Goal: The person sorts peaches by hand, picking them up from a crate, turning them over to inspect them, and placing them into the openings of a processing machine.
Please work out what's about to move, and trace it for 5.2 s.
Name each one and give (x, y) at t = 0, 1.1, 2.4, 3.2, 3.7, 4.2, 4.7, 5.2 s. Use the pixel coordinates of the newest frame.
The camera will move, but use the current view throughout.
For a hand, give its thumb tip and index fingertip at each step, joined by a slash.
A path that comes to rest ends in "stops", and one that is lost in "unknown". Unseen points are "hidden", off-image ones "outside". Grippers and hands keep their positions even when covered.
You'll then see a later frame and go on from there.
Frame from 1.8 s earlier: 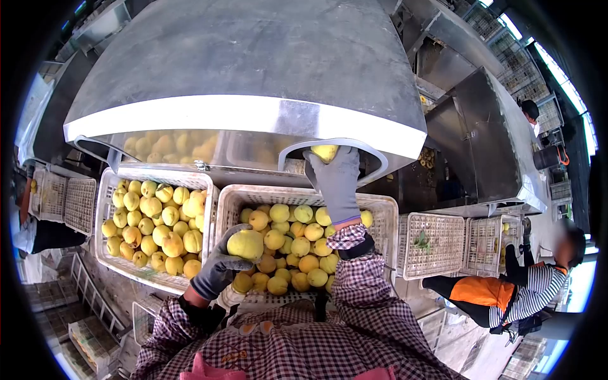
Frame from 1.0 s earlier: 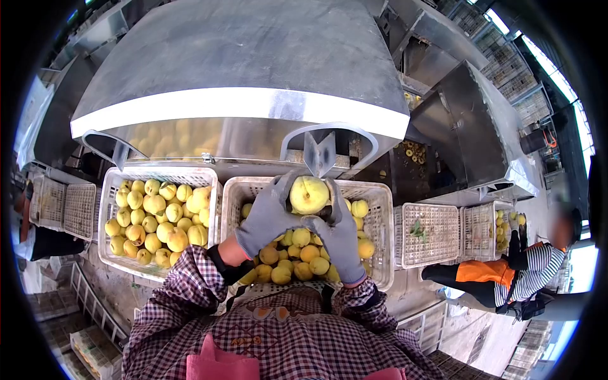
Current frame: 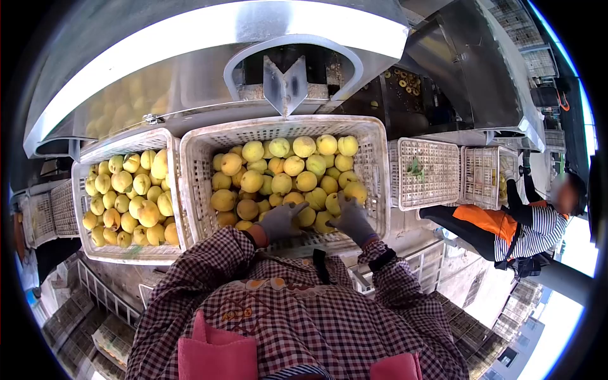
yellow peach: (305, 217) (244, 230) (255, 168) (288, 101) hidden hidden hidden hidden
yellow peach: hidden hidden hidden hidden hidden hidden (312, 170) (262, 143)
yellow-green peach: hidden hidden hidden hidden hidden hidden (276, 180) (237, 183)
left hand: (301, 232)/(304, 199) (242, 206)/(268, 190) (228, 155)/(253, 149) (240, 109)/(261, 114) (235, 178)/(246, 177) (323, 232)/(324, 204) (285, 190)/(292, 158) (246, 167)/(244, 133)
right hand: (330, 216)/(344, 188) (279, 220)/(277, 165) (260, 191)/(275, 139) (275, 119)/(303, 86) (304, 94)/(336, 66) (327, 225)/(336, 209) (305, 193)/(322, 138) (286, 165)/(295, 111)

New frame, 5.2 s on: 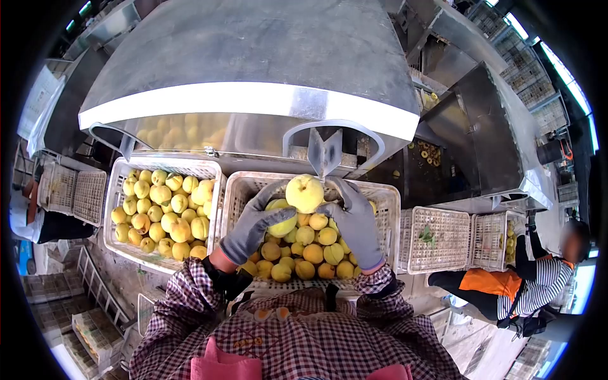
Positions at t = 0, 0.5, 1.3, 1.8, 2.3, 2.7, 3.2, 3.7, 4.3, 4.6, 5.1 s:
yellow peach: (304, 193) (327, 156) hidden hidden hidden hidden hidden hidden hidden hidden hidden
yellow-green peach: (280, 218) (290, 204) (303, 210) (325, 137) hidden hidden hidden hidden hidden hidden hidden
yellow peach: hidden hidden hidden hidden hidden hidden hidden hidden (312, 235) (277, 238) (264, 248)
large yellow peach: (368, 209) (368, 209) (368, 209) (368, 209) (368, 209) (365, 206) (345, 207) (330, 219) (269, 222) (223, 225) (227, 221)
yellow peach: hidden hidden hidden hidden hidden hidden (326, 208) (315, 233) (266, 255) (230, 260) (230, 257)
left hand: (290, 207)/(291, 183) (300, 195)/(301, 181) (291, 195)/(303, 191) (263, 214)/(280, 221) (299, 222)/(301, 218) (336, 220)/(319, 195) (333, 217)/(322, 199) (323, 236)/(319, 221) (252, 225)/(282, 225) (206, 227)/(246, 216) (214, 219)/(245, 214)
right hand: (319, 213)/(330, 174) (317, 162)/(342, 147) (290, 229)/(319, 187) (313, 141)/(338, 132) (355, 216)/(375, 202) (358, 209)/(373, 198) (340, 206)/(357, 201) (329, 218)/(333, 223) (313, 247)/(312, 213) (286, 243)/(281, 221) (266, 260)/(276, 222)

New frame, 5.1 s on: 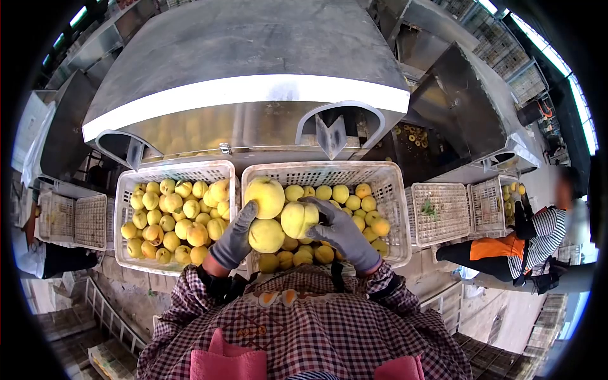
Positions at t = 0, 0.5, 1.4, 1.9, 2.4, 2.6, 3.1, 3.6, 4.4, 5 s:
yellow peach: (299, 219) (315, 201) (338, 117) hidden hidden hidden hidden hidden hidden hidden
large yellow peach: (264, 197) (281, 173) (280, 183) (312, 185) (336, 133) (335, 117) hidden hidden hidden hidden
yellow peach: (266, 236) (280, 215) (278, 223) (289, 220) (296, 215) (291, 221) (307, 188) (315, 190) (340, 119) hidden
left hand: (249, 198)/(274, 194) (269, 179)/(283, 179) (268, 192)/(283, 194) (310, 212)/(297, 171) (309, 206)/(300, 171) (296, 203)/(292, 184) (294, 179)/(301, 169) (310, 173)/(314, 173) (298, 198)/(300, 203) (325, 230)/(326, 198)
right hand: (305, 228)/(306, 195) (316, 220)/(324, 180) (327, 122)/(346, 111) (312, 206)/(325, 165) (320, 145)/(345, 126) (322, 122)/(344, 107) (313, 202)/(321, 173) (323, 210)/(327, 170) (330, 123)/(346, 116) (320, 219)/(331, 196)

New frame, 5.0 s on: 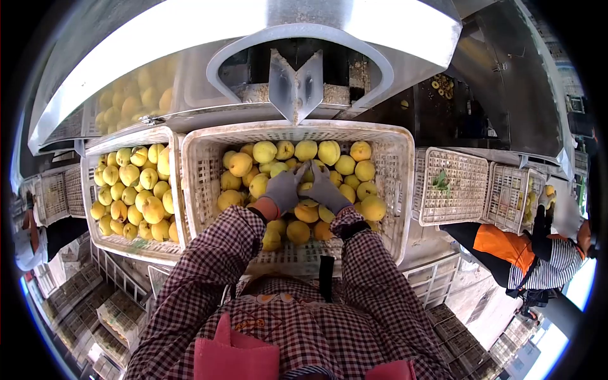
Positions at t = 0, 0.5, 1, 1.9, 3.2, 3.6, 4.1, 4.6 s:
yellow-green peach: hidden (296, 180) (257, 243) hidden hidden hidden hidden hidden
golden yellow peach: hidden (292, 208) (206, 216) (205, 205) (295, 75) hidden hidden hidden
left hand: (300, 204)/(305, 162) (304, 227)/(297, 186) (203, 226)/(204, 202) (196, 218)/(203, 172) (239, 186)/(237, 170) (259, 196)/(239, 165) (282, 220)/(271, 203) (284, 211)/(283, 193)
right hand: (294, 191)/(314, 157) (308, 183)/(309, 166) (257, 270)/(248, 204) (244, 153)/(301, 80) (278, 85)/(313, 57) (293, 194)/(323, 153) (294, 222)/(304, 197) (297, 224)/(313, 210)

